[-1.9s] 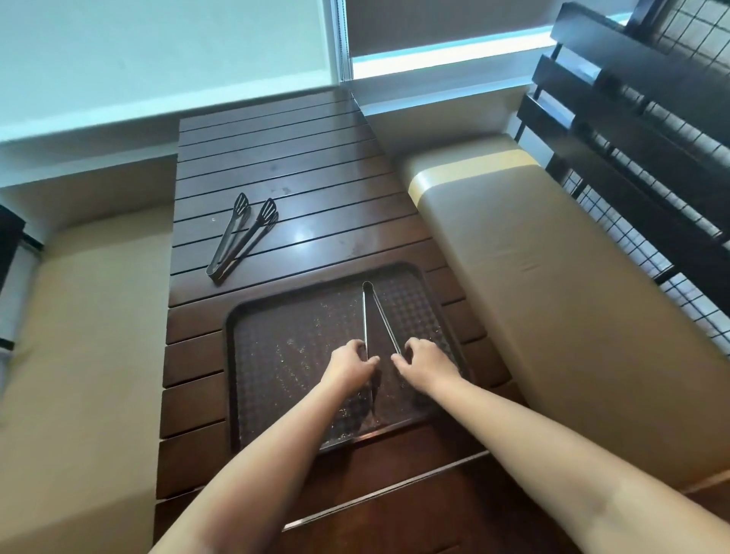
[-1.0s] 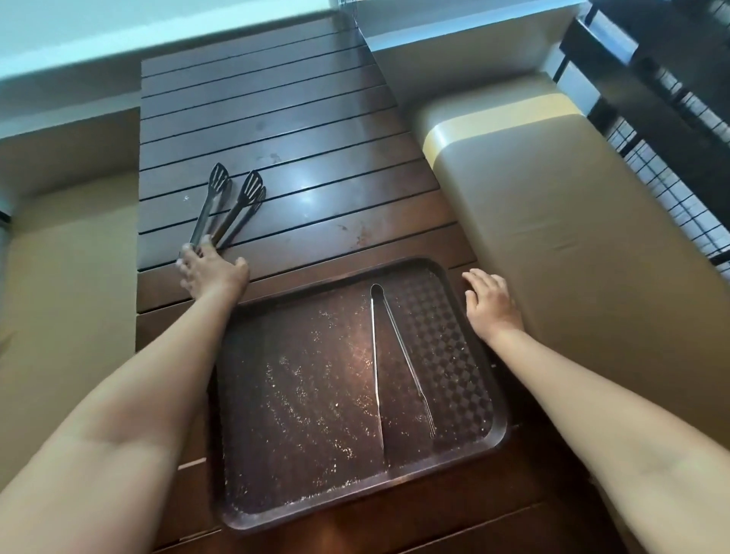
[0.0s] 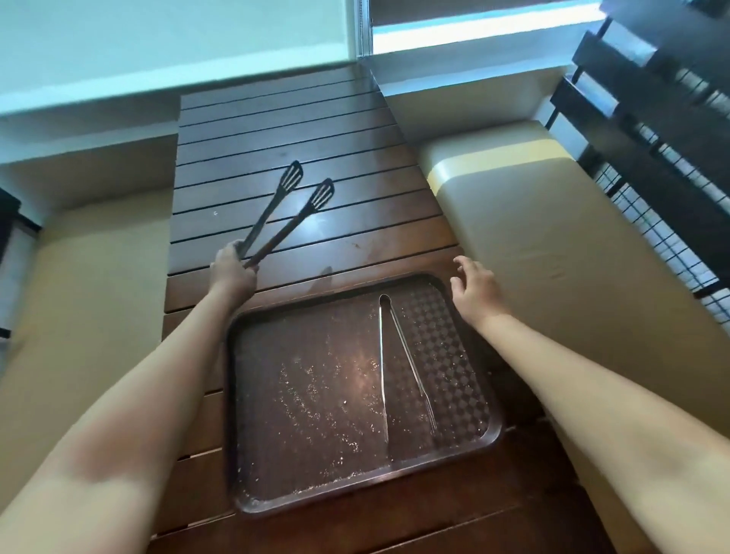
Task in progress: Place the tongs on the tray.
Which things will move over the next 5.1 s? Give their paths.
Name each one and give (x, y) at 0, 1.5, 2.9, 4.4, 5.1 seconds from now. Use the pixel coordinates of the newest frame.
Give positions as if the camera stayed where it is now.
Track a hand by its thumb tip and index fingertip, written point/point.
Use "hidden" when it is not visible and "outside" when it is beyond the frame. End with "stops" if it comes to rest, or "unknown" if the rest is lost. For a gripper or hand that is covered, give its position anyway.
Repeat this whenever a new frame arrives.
metal tongs: (400, 371) (395, 355) (399, 350) (399, 358) (399, 361)
slotted metal tongs: (277, 220) (303, 366) (312, 377) (328, 385) (330, 381)
left hand: (254, 265)/(243, 243) (283, 409)/(291, 390) (342, 407)/(284, 391) (309, 418)/(303, 393) (310, 409)/(304, 385)
right hand: (453, 275)/(454, 255) (347, 396)/(363, 366) (385, 413)/(422, 357) (392, 427)/(426, 370) (394, 429)/(427, 370)

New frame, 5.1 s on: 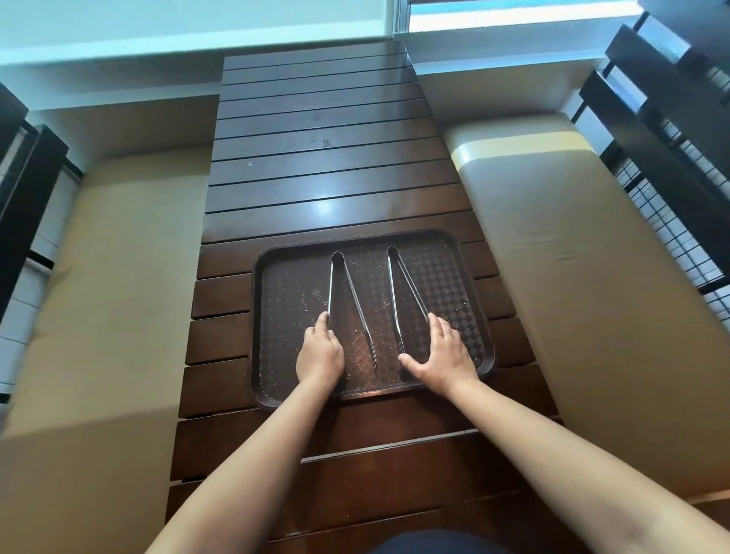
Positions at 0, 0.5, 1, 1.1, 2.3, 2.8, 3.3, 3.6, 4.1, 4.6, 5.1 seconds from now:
left hand: (327, 328)/(323, 311) (328, 330)/(322, 314) (327, 330)/(323, 315) (328, 330)/(324, 314) (315, 329)/(303, 320) (332, 357)/(325, 326) (326, 360)/(324, 325) (326, 361)/(324, 325) (327, 362)/(325, 325) (319, 342)/(304, 327) (255, 369)/(243, 349)
right hand: (399, 352)/(433, 308) (398, 353)/(432, 310) (398, 352)/(433, 310) (398, 352)/(433, 310) (447, 323)/(452, 312) (434, 344)/(444, 318) (439, 343)/(441, 324) (440, 344)/(441, 327) (440, 345)/(441, 328) (442, 337)/(452, 323) (490, 358)/(496, 333)

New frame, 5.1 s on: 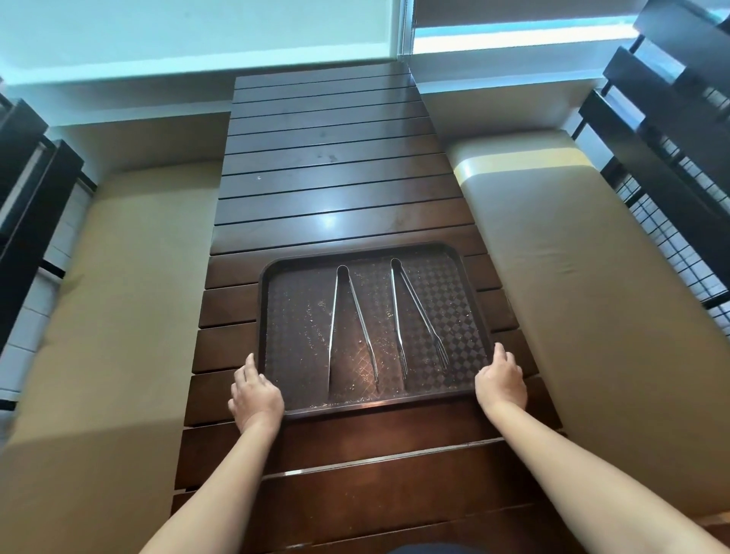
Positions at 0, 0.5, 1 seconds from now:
dark brown plastic tray: (372, 328) (368, 306) (369, 306)
left hand: (260, 378)/(249, 358) (263, 356)/(250, 337) (260, 353)/(251, 335)
right hand: (492, 369)/(499, 344) (487, 340)/(492, 315) (485, 338)/(492, 318)

